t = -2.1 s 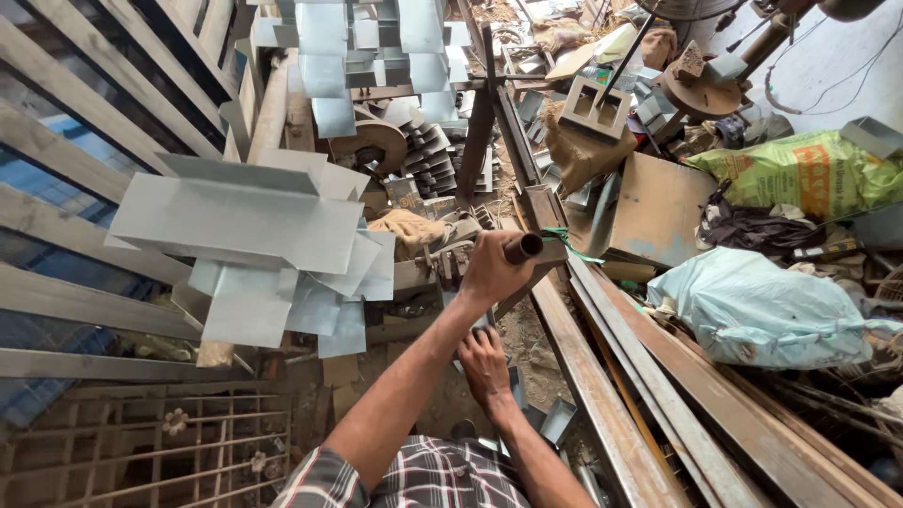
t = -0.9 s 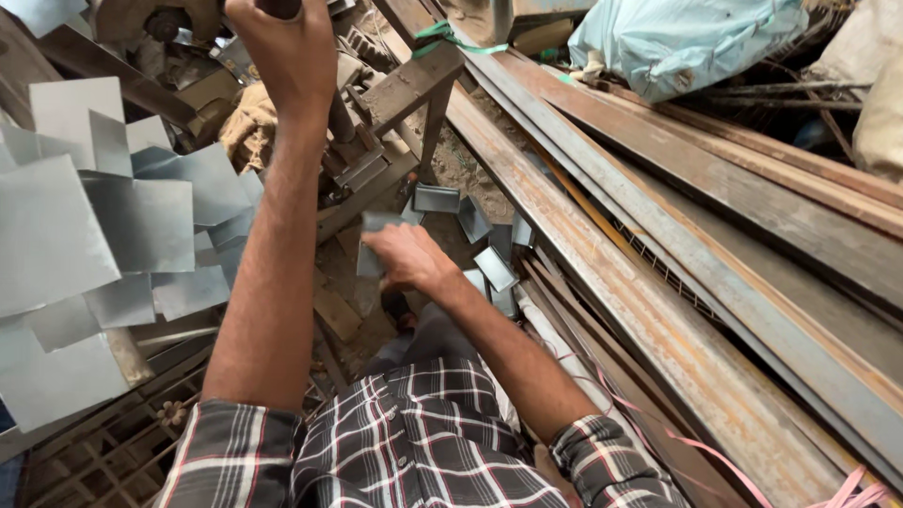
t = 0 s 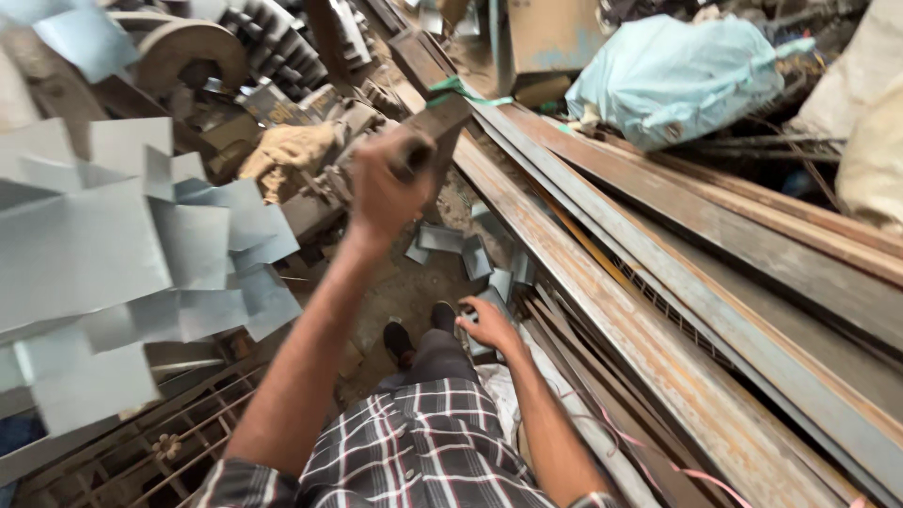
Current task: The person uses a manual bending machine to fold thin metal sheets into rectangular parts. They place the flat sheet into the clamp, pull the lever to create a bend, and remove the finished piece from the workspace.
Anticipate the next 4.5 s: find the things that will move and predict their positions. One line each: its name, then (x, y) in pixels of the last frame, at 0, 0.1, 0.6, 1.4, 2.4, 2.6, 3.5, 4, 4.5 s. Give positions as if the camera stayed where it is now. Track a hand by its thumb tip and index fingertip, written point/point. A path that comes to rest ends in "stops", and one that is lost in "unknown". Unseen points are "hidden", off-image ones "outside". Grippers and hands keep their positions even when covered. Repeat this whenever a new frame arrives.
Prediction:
rusty pipe lever of bending machine: (392, 158) (418, 199) (385, 252) (413, 244) (413, 244) (413, 244) (407, 245) (391, 214) (283, 61)
flanged galvanized metal sheet: (71, 254) (71, 254) (71, 254) outside (400, 324) (395, 336) (436, 305) (467, 250) (455, 231)
left hand: (431, 153)/(421, 160) (456, 187)/(443, 202) (405, 311)/(394, 247) outside (350, 439)/(349, 436) (349, 413)/(357, 400) (445, 341)/(440, 287) (418, 236)/(405, 219) outside
right hand: (458, 320)/(462, 301) (461, 329)/(464, 311) (416, 336)/(413, 321) (397, 343)/(392, 326) (413, 302)/(410, 321) (400, 285)/(376, 313) (443, 294)/(441, 275) (478, 234)/(475, 238) (474, 223)/(473, 202)

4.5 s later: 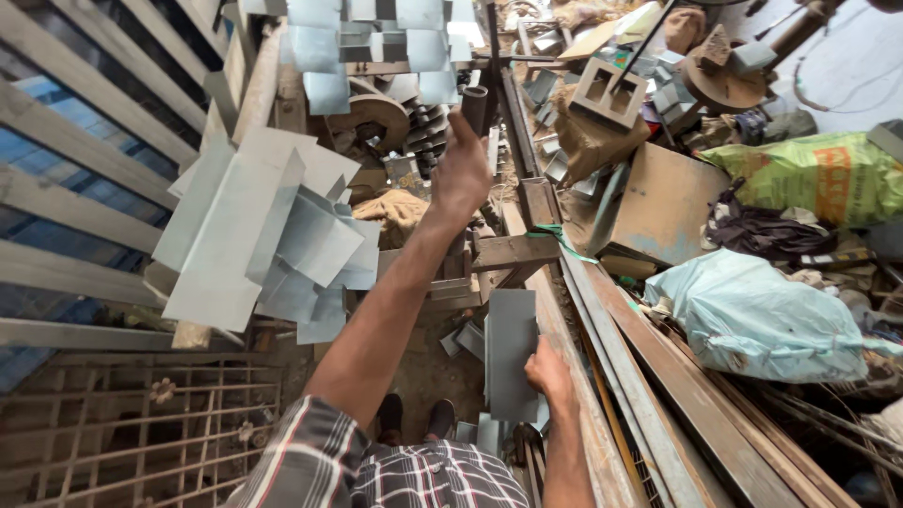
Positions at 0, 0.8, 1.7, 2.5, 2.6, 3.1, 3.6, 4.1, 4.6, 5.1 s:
rusty pipe lever of bending machine: (466, 169) (461, 159) (460, 159) (458, 160) (458, 160) (469, 172) (464, 202) (461, 199) (473, 317) (475, 326)
flanged galvanized metal sheet: (512, 353) (470, 341) (458, 327) (457, 330) (458, 328) (455, 324) (446, 330) stops
left hand: (484, 134)/(460, 113) (476, 121)/(458, 109) (475, 115)/(440, 88) (474, 121)/(442, 99) (474, 121)/(445, 98) (493, 153)/(463, 124) (493, 191)/(478, 178) (474, 220)/(439, 177) (409, 393)/(408, 353) (442, 363)/(434, 315)
right hand: (534, 356)/(542, 338) (489, 337)/(490, 327) (477, 315)/(475, 302) (477, 315)/(475, 302) (477, 315)/(475, 303) (475, 322)/(480, 311) (482, 296)/(482, 288) (486, 127)/(447, 147) (504, 345)/(473, 364) (514, 372)/(481, 378)

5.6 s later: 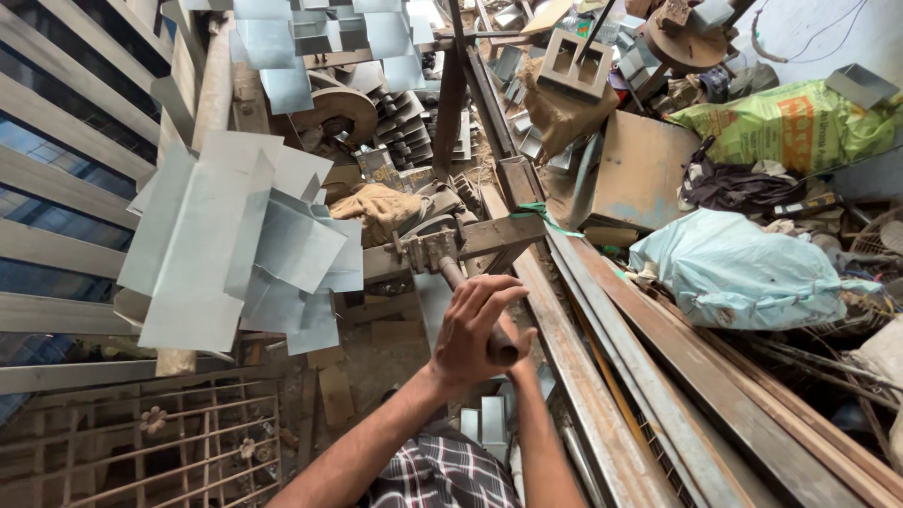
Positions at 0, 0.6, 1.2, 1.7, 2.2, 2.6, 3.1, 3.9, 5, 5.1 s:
rusty pipe lever of bending machine: (474, 305) (488, 251) (457, 138) (445, 145) (451, 145) (441, 143) stops
flanged galvanized metal sheet: (437, 308) (454, 325) (465, 299) (460, 308) (465, 312) (499, 326) (493, 347) (476, 337) (455, 327) (460, 326)
left hand: (528, 332)/(515, 286) (521, 239)/(504, 259) (473, 60)/(471, 83) (464, 70)/(463, 96) (468, 72)/(468, 96) (455, 73)/(456, 92) (457, 77)/(455, 98) (454, 106)/(455, 125) stops
right hand: (481, 321)/(482, 301) (466, 337)/(474, 308) (466, 311)/(499, 262) (422, 335)/(448, 287) (417, 338)/(446, 296) (504, 334)/(505, 322) (505, 334)/(523, 312) (504, 332)/(497, 306) (483, 329)/(477, 302) (485, 325)/(480, 299)

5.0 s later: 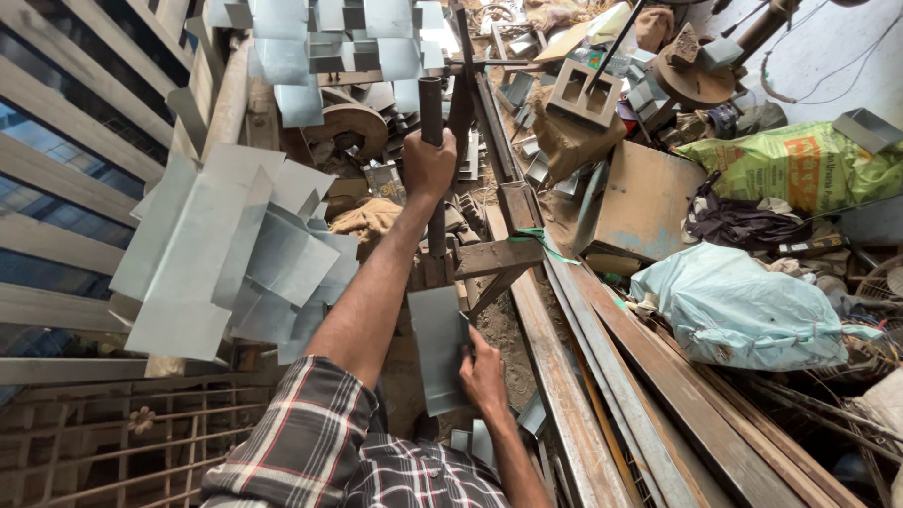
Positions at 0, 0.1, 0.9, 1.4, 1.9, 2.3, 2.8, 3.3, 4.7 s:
right hand: (469, 352)/(465, 324) (471, 347)/(468, 321) (472, 342)/(468, 317) (471, 343)/(466, 316) (475, 344)/(468, 316) (474, 344)/(470, 319) (472, 350)/(466, 321) (468, 341)/(463, 311) (463, 323)/(462, 299)

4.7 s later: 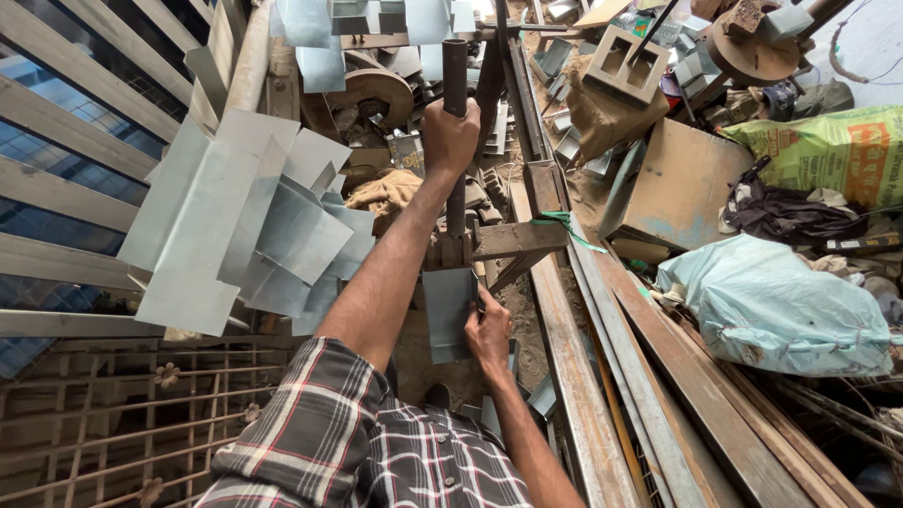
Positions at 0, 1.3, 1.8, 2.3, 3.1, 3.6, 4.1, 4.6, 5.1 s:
rusty pipe lever of bending machine: (454, 138) (460, 141) (459, 142) (456, 145) (466, 177) (458, 192) (471, 269) (479, 310) (468, 311)
left hand: (471, 101)/(470, 124) (477, 106)/(477, 126) (477, 109)/(476, 131) (474, 112)/(473, 136) (496, 164)/(487, 182) (485, 202)/(480, 189) (497, 282)/(482, 285) (507, 312)/(493, 313) (507, 312)/(486, 317)
right hand: (475, 305)/(475, 280) (479, 303)/(482, 276) (479, 304)/(483, 278) (476, 301)/(479, 276) (544, 154)/(526, 126) (452, 146)/(432, 141) (494, 290)/(464, 289) (508, 333)/(476, 340) (509, 364)/(474, 360)

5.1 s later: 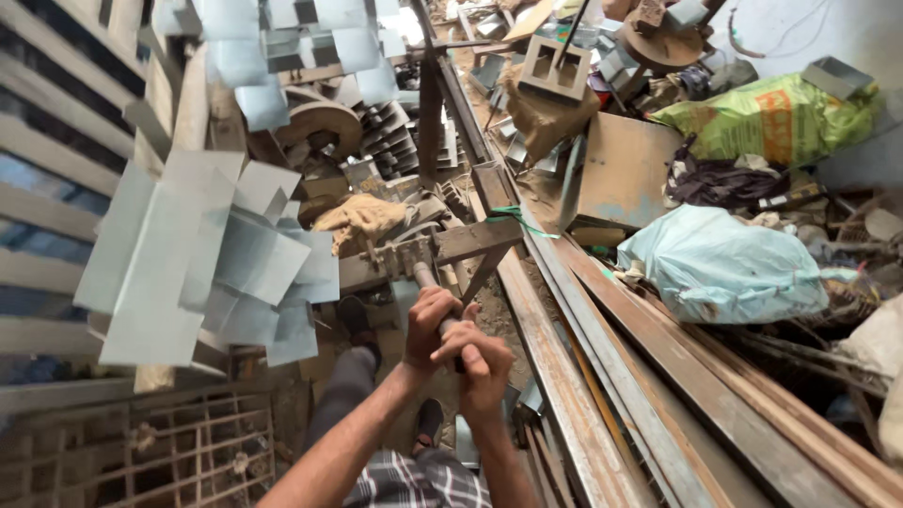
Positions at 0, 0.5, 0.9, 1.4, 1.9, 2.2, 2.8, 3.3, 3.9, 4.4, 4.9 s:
rusty pipe lever of bending machine: (443, 313) (434, 319) (449, 242) (420, 169) (423, 183) (424, 187) (457, 348) stops
flanged galvanized metal sheet: (409, 296) (403, 307) (442, 315) (414, 343) (498, 368) (486, 354) hidden hidden hidden hidden hidden
flanged galvanized metal sheet: (169, 257) (169, 257) (169, 257) (169, 257) (169, 257) (169, 257) (169, 257) (200, 225) (211, 221) (309, 251) (472, 244)
left hand: (477, 306)/(458, 313) (465, 308)/(449, 318) (482, 227)/(473, 242) (439, 147)/(440, 165) (443, 156)/(440, 177) (450, 185)/(444, 203) (395, 341)/(431, 297) (248, 266)/(151, 181) (243, 243)/(149, 180) (330, 308)/(254, 255) (477, 306)/(424, 257)
right hand: (480, 349)/(449, 351) (424, 366)/(428, 334) (441, 348)/(430, 329) (428, 384)/(419, 357) (471, 406)/(487, 368) (443, 386)/(451, 365) (448, 368)/(441, 365) (476, 359)/(469, 356) (490, 359)/(484, 356) (476, 368)/(469, 361) (545, 293)/(513, 280)

